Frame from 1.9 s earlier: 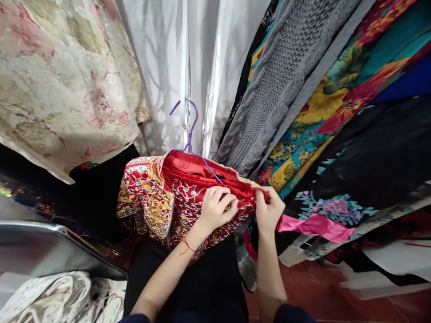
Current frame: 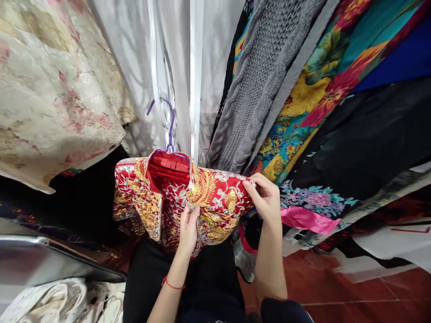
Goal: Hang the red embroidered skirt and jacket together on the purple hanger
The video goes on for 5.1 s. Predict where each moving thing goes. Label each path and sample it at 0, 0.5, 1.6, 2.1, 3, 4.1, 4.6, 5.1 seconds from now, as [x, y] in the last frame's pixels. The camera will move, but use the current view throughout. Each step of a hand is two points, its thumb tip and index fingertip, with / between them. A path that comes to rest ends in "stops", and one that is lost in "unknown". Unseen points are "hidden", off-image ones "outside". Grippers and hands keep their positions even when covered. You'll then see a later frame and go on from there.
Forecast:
red and gold embroidered jacket: [182, 197] [182, 200] [178, 205] [175, 202] [183, 190] [183, 194] stops
left hand: [197, 207]/[198, 206] [188, 213]/[188, 209] [163, 204]/[159, 207] [179, 206]/[178, 207] [155, 241]/[157, 242] [181, 257]/[179, 257] [184, 258]/[184, 257] [186, 258]/[184, 257]
right hand: [244, 183]/[244, 190] [252, 197]/[248, 200] [201, 175]/[209, 172] [202, 186]/[213, 172] [193, 241]/[194, 241] [186, 260]/[188, 256] [185, 262]/[188, 252] [187, 262]/[188, 253]

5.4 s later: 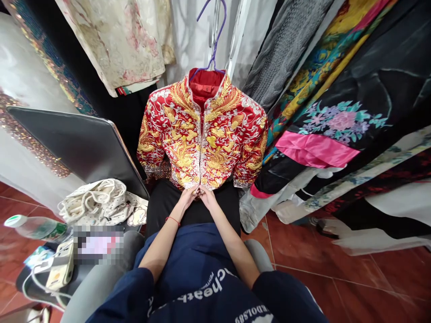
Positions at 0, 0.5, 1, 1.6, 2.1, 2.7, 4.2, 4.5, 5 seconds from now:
left hand: [199, 185]/[197, 185] [198, 184]/[196, 184] [199, 184]/[196, 185] [200, 186]/[198, 185] [196, 186]/[195, 187] [196, 187]/[195, 186] [199, 176]/[195, 175] [197, 173]/[195, 174] [194, 169]/[197, 171]
right hand: [199, 186]/[201, 184] [199, 186]/[200, 185] [199, 187]/[201, 184] [200, 185]/[202, 184] [195, 186]/[194, 194] [195, 187]/[196, 192] [196, 167]/[197, 171] [196, 166]/[197, 169] [194, 160]/[195, 164]

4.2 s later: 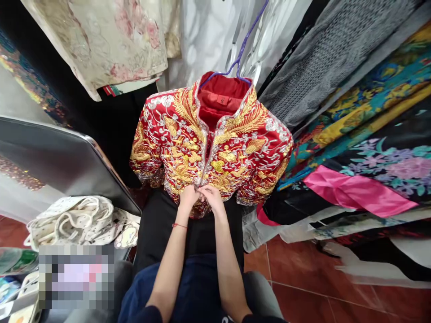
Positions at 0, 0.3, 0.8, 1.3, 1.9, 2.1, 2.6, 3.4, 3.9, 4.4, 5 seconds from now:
red and gold embroidered jacket: [210, 148] [209, 151] [210, 149] [211, 148] [211, 147] [210, 144] [210, 135] [211, 143] [209, 138] stops
left hand: [200, 194]/[195, 194] [198, 191]/[196, 194] [195, 186]/[198, 188] [196, 189]/[199, 193] [198, 189]/[200, 191] [199, 187]/[200, 192] [198, 151]/[199, 143] [181, 90]/[179, 94] [176, 92]/[169, 110] [175, 99]/[172, 112] [176, 108]/[174, 116]
right hand: [198, 188]/[199, 192] [199, 187]/[199, 190] [197, 180]/[197, 184] [196, 178]/[196, 186] [205, 151]/[199, 160] [208, 136]/[201, 147] [209, 132]/[203, 150] [268, 116]/[267, 122] [259, 114]/[259, 127] [260, 116]/[260, 123] [213, 138]/[213, 140]

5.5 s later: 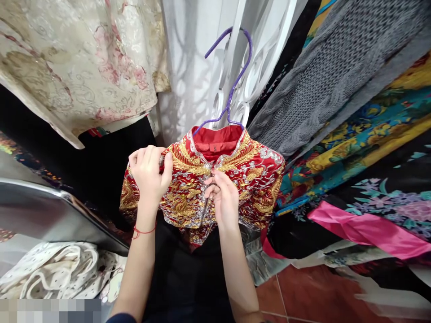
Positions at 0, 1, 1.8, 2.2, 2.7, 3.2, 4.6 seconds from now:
red and gold embroidered jacket: [203, 181] [209, 177] [209, 173] [209, 171] [208, 168] [209, 171] [218, 179]
left hand: [169, 155]/[169, 157] [195, 213]/[195, 217] [194, 217]/[194, 223] [189, 216]/[188, 225] [186, 213]/[184, 224] [170, 208]/[168, 223] [132, 146]/[135, 144]
right hand: [215, 175]/[211, 174] [199, 207]/[198, 215] [197, 220]/[197, 226] [192, 220]/[193, 227] [192, 221]/[194, 229] [193, 223]/[200, 230] [234, 162]/[249, 142]

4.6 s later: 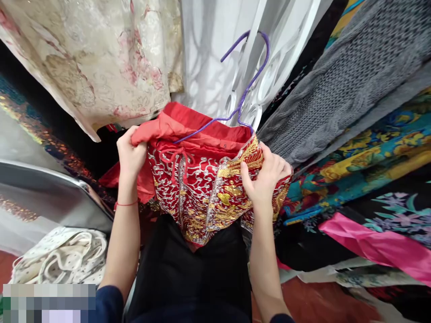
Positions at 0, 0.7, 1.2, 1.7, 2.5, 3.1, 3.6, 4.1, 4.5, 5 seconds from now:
red and gold embroidered jacket: [226, 179] [232, 184] [252, 213] [294, 313] hidden hidden hidden hidden hidden hidden
left hand: [145, 142]/[148, 141] [151, 134]/[148, 147] [143, 153]/[145, 152] [225, 249]/[228, 253] outside unknown
right hand: [243, 164]/[260, 144] [253, 166]/[255, 161] [272, 172]/[265, 173] [304, 221]/[288, 217] outside unknown

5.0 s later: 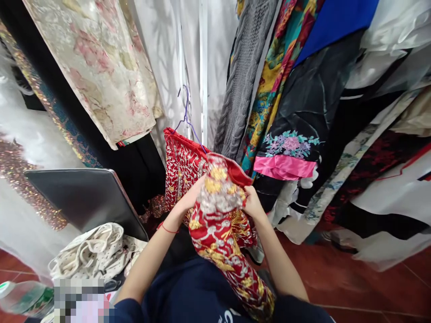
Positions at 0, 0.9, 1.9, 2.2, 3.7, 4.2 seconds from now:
red and gold embroidered jacket: [222, 224] [182, 211] [61, 202] [63, 199] [95, 172] [95, 172]
red embroidered skirt: [185, 170] [185, 170] [185, 170] [185, 170] [181, 146] [187, 149]
right hand: [228, 193]/[229, 190] [192, 187]/[189, 178] [100, 203]/[85, 193] [105, 210]/[90, 198] [173, 166]/[172, 167] [194, 160]/[192, 174]

